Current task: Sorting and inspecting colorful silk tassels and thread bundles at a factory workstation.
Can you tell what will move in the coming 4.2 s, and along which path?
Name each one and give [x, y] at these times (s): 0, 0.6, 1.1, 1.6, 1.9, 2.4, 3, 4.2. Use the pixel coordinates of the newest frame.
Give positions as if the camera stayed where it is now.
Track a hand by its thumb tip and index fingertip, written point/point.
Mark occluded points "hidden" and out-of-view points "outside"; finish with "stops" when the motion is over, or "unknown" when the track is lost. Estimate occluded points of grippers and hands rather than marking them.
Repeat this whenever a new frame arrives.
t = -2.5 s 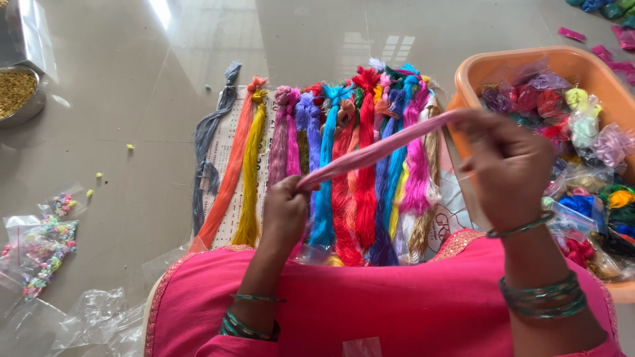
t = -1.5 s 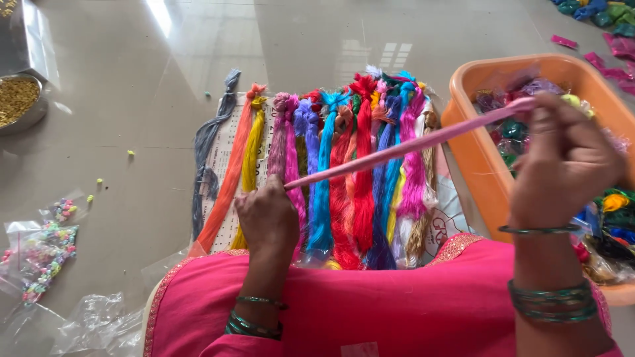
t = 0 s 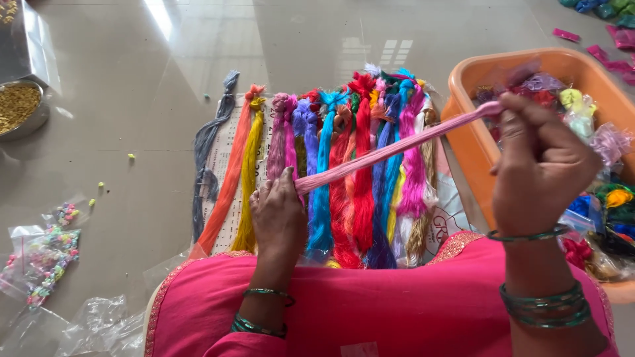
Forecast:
light pink thread bundle: [392, 150] [430, 147] [420, 175] [332, 184] [415, 156] [432, 168] [414, 176] [333, 211]
left hand: [291, 192]/[284, 169] [285, 196]/[286, 198] [307, 211]/[296, 183] [305, 183]/[306, 185] [298, 198]/[290, 199] [299, 220]/[282, 206] [345, 228]/[325, 163] [363, 216]/[344, 159]
right hand: [501, 115]/[499, 101] [599, 103]/[595, 81] [502, 113]/[495, 104] [427, 146]/[421, 135] [562, 105]/[561, 94] [552, 106]/[552, 93] [481, 123]/[474, 112] [355, 202]/[340, 191]

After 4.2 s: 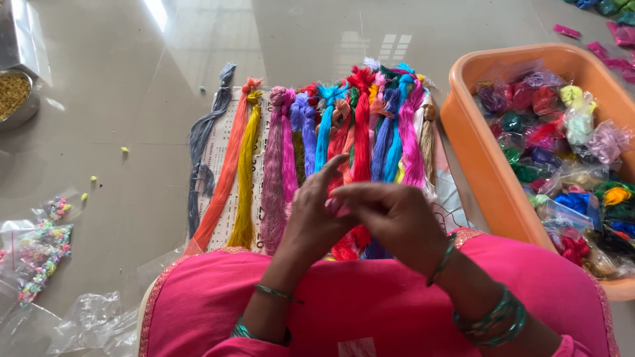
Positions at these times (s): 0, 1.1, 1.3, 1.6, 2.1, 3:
light pink thread bundle: [333, 207] [360, 190] [340, 207] [353, 197] [367, 167] [296, 160]
left hand: [364, 212]/[345, 154] [352, 221]/[333, 155] [367, 210]/[357, 166] [355, 201]/[358, 203] [348, 220]/[343, 224] [311, 229]/[304, 223]
right hand: [356, 198]/[340, 186] [424, 153]/[412, 143] [363, 205]/[346, 202] [389, 179]/[378, 169] [412, 100]/[402, 95] [344, 103]/[348, 96]

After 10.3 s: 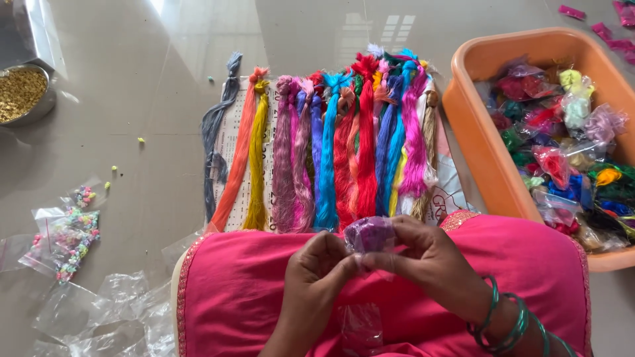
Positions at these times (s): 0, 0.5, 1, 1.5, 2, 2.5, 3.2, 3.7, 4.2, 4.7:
purple thread bundle: [371, 236] [409, 197] [422, 186] [415, 192] [406, 193] [401, 181] [365, 162] [354, 150] [354, 154] [344, 154]
clear plastic wrapper: [367, 236] [330, 237] [347, 312] [365, 320] [143, 313] hidden hidden hidden hidden hidden
small empty clear plastic bag: [360, 327] [360, 327] [360, 327] [368, 334] [146, 317] hidden hidden hidden hidden hidden
left hand: [350, 256]/[344, 258] [288, 233]/[281, 237] [344, 284]/[337, 277] [357, 308]/[363, 297] [153, 309]/[128, 303] [182, 308]/[177, 297] [337, 170]/[345, 167] [282, 136]/[327, 142] [291, 145]/[326, 147] [294, 150]/[319, 146]
right hand: [374, 259]/[364, 240] [448, 192]/[426, 182] [435, 197]/[419, 199] [423, 204]/[413, 205] [415, 202]/[406, 206] [412, 187]/[397, 197] [390, 139]/[367, 153] [401, 130]/[369, 138] [398, 136]/[369, 147] [391, 137]/[355, 145]

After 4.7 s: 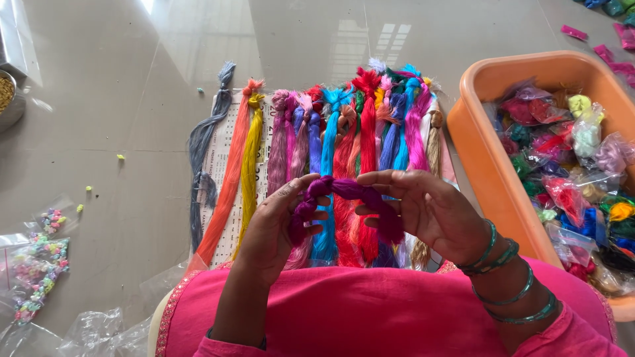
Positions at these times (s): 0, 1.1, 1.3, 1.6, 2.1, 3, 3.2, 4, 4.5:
purple thread bundle: [347, 188] [336, 215] [334, 219] [339, 205] [337, 203] [341, 222] [340, 227] [347, 215] [347, 216]
left hand: [291, 183]/[318, 176] [322, 213]/[330, 196] [321, 213]/[331, 196] [325, 204]/[316, 187] [340, 205]/[334, 198] [334, 208]/[337, 217] [334, 214]/[335, 223] [338, 207]/[337, 206] [336, 211]/[336, 215]
right hand: [400, 174]/[360, 179] [355, 221]/[339, 202] [349, 227]/[339, 207] [354, 211]/[350, 196] [351, 215]/[349, 194] [351, 217]/[345, 203] [345, 227]/[339, 209] [364, 201]/[352, 198] [358, 206]/[348, 203]

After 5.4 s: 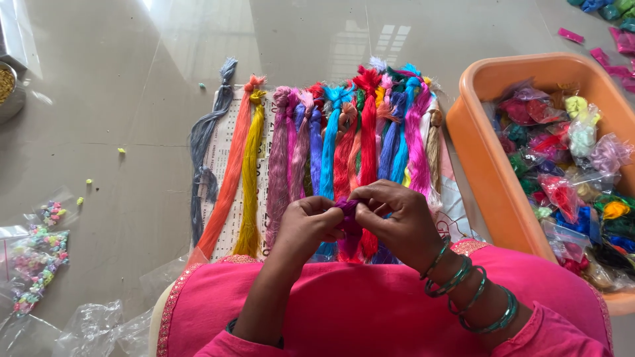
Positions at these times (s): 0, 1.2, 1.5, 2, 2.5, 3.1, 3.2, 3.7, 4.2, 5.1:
purple thread bundle: [347, 216] [352, 211] [356, 207] [350, 211] [348, 181] [336, 204] [336, 197] [360, 197] [384, 196] [324, 208]
left hand: [341, 208]/[342, 214] [338, 200]/[342, 203] [345, 206]/[348, 198] [337, 201]/[346, 205] [311, 185]/[319, 188] [319, 186]/[327, 183] [318, 187]/[326, 184] [334, 206]/[332, 203] [333, 218]/[329, 192] [285, 183]/[287, 167]
right hand: [359, 207]/[351, 198] [369, 196]/[356, 193] [366, 205]/[355, 198] [362, 201]/[349, 195] [378, 183]/[365, 176] [354, 206]/[346, 181] [346, 220]/[348, 183] [381, 203]/[371, 189] [422, 180]/[410, 168] [384, 227]/[370, 215]

